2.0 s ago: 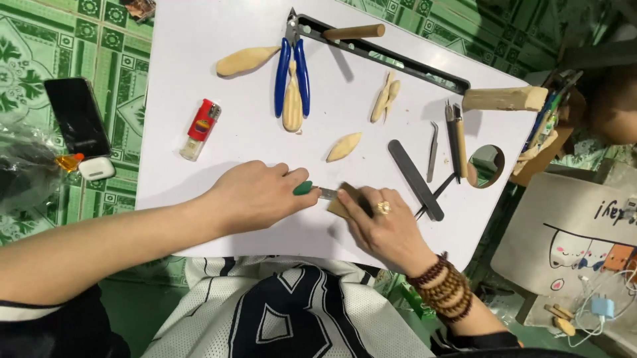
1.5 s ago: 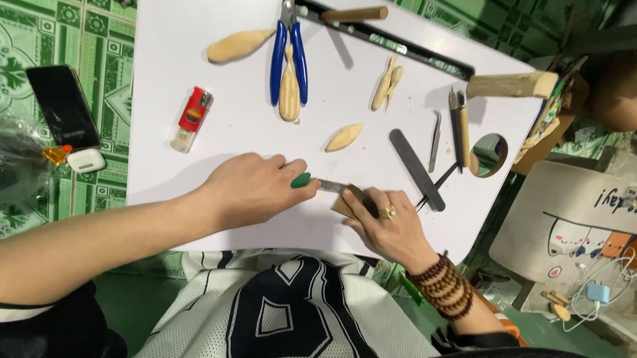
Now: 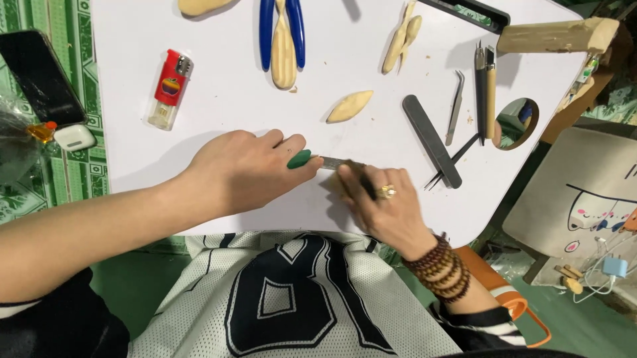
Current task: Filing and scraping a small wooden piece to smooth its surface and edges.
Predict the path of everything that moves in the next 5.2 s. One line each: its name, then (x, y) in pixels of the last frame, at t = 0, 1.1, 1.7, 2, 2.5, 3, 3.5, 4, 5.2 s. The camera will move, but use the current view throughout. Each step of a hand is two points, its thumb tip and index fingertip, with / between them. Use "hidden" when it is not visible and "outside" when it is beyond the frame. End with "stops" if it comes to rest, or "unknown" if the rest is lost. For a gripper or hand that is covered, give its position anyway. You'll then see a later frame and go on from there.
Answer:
green-handled utility knife: (297, 159) (300, 177) (303, 172) (303, 172) (305, 173) (306, 173) (303, 176) (300, 178) (297, 178)
brown sanding block: (352, 180) (360, 169) (359, 160) (353, 163) (372, 153) (373, 153) (363, 163) (351, 176) (348, 174)
left hand: (278, 161)/(300, 165) (279, 205)/(314, 165) (287, 190)/(315, 162) (283, 188)/(319, 159) (287, 189)/(323, 161) (289, 188)/(324, 159) (295, 200)/(322, 162) (272, 198)/(317, 162) (291, 203)/(313, 170)
right hand: (349, 194)/(345, 173) (352, 183)/(348, 165) (354, 162)/(354, 145) (356, 170)/(349, 152) (370, 159)/(371, 141) (370, 150)/(363, 170) (346, 176)/(364, 152) (344, 187)/(347, 164) (352, 185)/(337, 165)

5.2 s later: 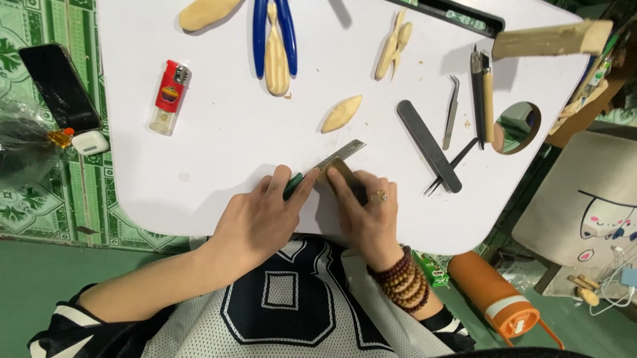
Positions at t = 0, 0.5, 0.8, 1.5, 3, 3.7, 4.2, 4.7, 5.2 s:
green-handled utility knife: (294, 183) (293, 193) (277, 188) (275, 167) (277, 173) (277, 170) (276, 171) (265, 158) (259, 158)
brown sanding block: (342, 179) (406, 168) (370, 180) (364, 177) (351, 161) (360, 159) (338, 161) (341, 159) (333, 158)
left hand: (287, 207)/(309, 175) (286, 206)/(308, 181) (254, 194)/(299, 175) (269, 181)/(311, 159) (263, 176)/(312, 153) (267, 177)/(314, 156) (267, 179)/(312, 155) (264, 166)/(294, 154) (271, 159)/(282, 155)
right hand: (347, 190)/(331, 170) (396, 184)/(392, 166) (373, 190)/(361, 172) (359, 187)/(351, 167) (357, 174)/(338, 156) (366, 172)/(348, 153) (337, 176)/(318, 156) (347, 171)/(325, 147) (337, 171)/(319, 147)

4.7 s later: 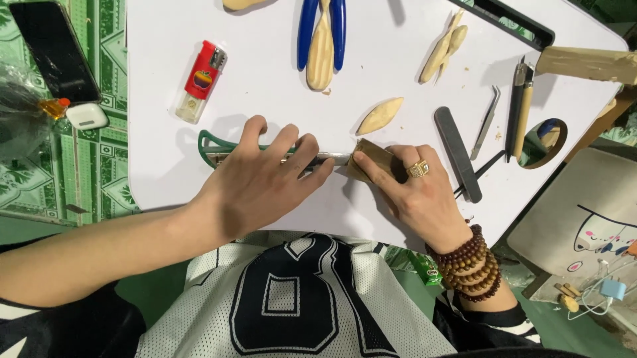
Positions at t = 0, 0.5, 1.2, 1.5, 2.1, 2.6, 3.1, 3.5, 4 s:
green-handled utility knife: (295, 157) (292, 157) (297, 163) (298, 174) (346, 178) (445, 197) (510, 220) outside outside
brown sanding block: (373, 163) (364, 161) (406, 171) (469, 174) (505, 175) stops
small leaf-shaped wooden piece: (379, 115) (379, 115) (379, 115) (379, 115) (379, 115) (385, 116) (495, 144) outside outside
left hand: (293, 165)/(327, 155) (304, 160)/(316, 156) (291, 164)/(320, 158) (267, 164)/(334, 174) (338, 197)/(355, 161) (409, 169)/(412, 114) (525, 265)/(616, 166) unknown
right hand: (375, 175)/(359, 150) (364, 174)/(353, 149) (417, 177)/(396, 157) (451, 185)/(457, 159) (417, 211)/(434, 184) (423, 216)/(445, 184) (486, 235)/(521, 203) outside outside

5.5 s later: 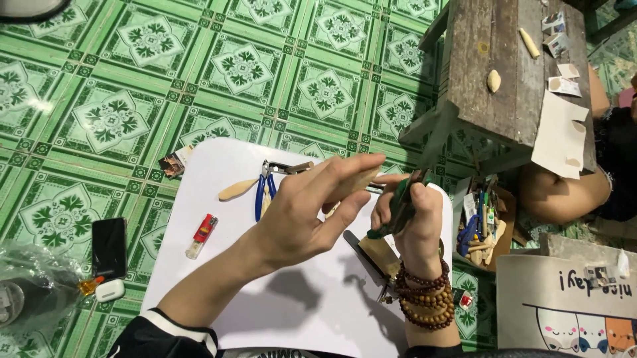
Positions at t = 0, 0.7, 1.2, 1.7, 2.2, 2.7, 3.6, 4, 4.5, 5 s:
green-handled utility knife: (408, 194) (416, 209) (406, 213) (381, 216) (380, 217) (384, 214) (387, 217) (417, 202) (431, 200) (413, 199)
small leaf-shaped wooden piece: (356, 183) (355, 198) (350, 184) (361, 178) (371, 186) (373, 192) (372, 191) (365, 191) (352, 169) (353, 169)
left hand: (366, 196)/(378, 159) (367, 203)/(384, 176) (360, 204)/(373, 151) (372, 224)/(375, 142) (377, 222)/(381, 173) (380, 224)/(381, 184) (380, 229)/(387, 180) (376, 208)/(391, 173) (349, 171)/(375, 163) (341, 170)/(346, 159)
right hand: (416, 183)/(377, 182) (414, 210)/(380, 222) (399, 218)/(375, 213) (380, 235)/(381, 189) (374, 229)/(394, 197) (382, 230)/(401, 194) (385, 235)/(402, 194) (411, 219)/(430, 183) (427, 215)/(435, 176) (409, 217)/(413, 181)

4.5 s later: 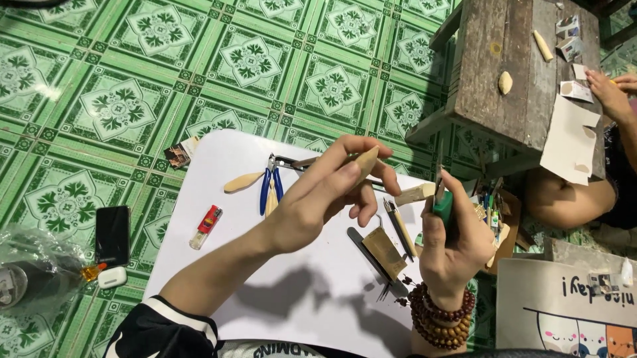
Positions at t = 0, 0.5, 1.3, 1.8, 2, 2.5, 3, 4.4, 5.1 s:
green-handled utility knife: (441, 199) (422, 198) (413, 209) (408, 220) (405, 220) (402, 221) stops
small leaf-shaped wooden piece: (362, 165) (365, 164) (359, 167) (368, 190) (373, 190) (385, 191) (384, 193) (380, 196) (386, 195)
left hand: (360, 166)/(387, 160) (354, 164)/(358, 153) (357, 172)/(388, 161) (378, 207)/(393, 177) (379, 212)/(395, 178) (382, 214)/(385, 188) (388, 226)/(388, 186) (382, 224)/(377, 194) (385, 227)/(394, 184)
right hand: (437, 214)/(445, 176) (418, 215)/(423, 179) (412, 228)/(413, 192) (407, 234)/(421, 197) (397, 231)/(417, 198) (397, 237)/(417, 199) (393, 239)/(413, 201) (397, 235)/(413, 199) (399, 240)/(415, 201)

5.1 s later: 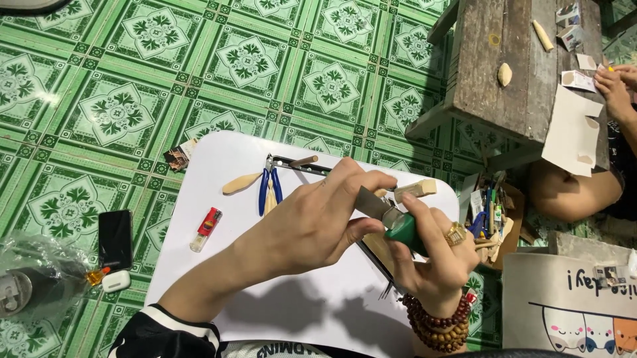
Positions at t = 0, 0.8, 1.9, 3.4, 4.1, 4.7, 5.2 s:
green-handled utility knife: (397, 222) (423, 213) (395, 218) (412, 224) (398, 225) (391, 231) (402, 218)
small leaf-shaped wooden piece: (379, 193) (350, 194) hidden (368, 200) (362, 204) (358, 208) (347, 219)
left hand: (378, 226)/(387, 182) (371, 200)/(367, 189) (380, 215)/(376, 191) (361, 208)/(374, 201) (376, 227)/(368, 203) (378, 245)/(356, 221) (373, 230)/(361, 219)
right hand: (395, 238)/(410, 198) (415, 228)/(429, 194) (392, 228)/(413, 194) (410, 241)/(423, 198) (397, 234)/(416, 199) (391, 244)/(402, 203) (401, 229)/(415, 198)

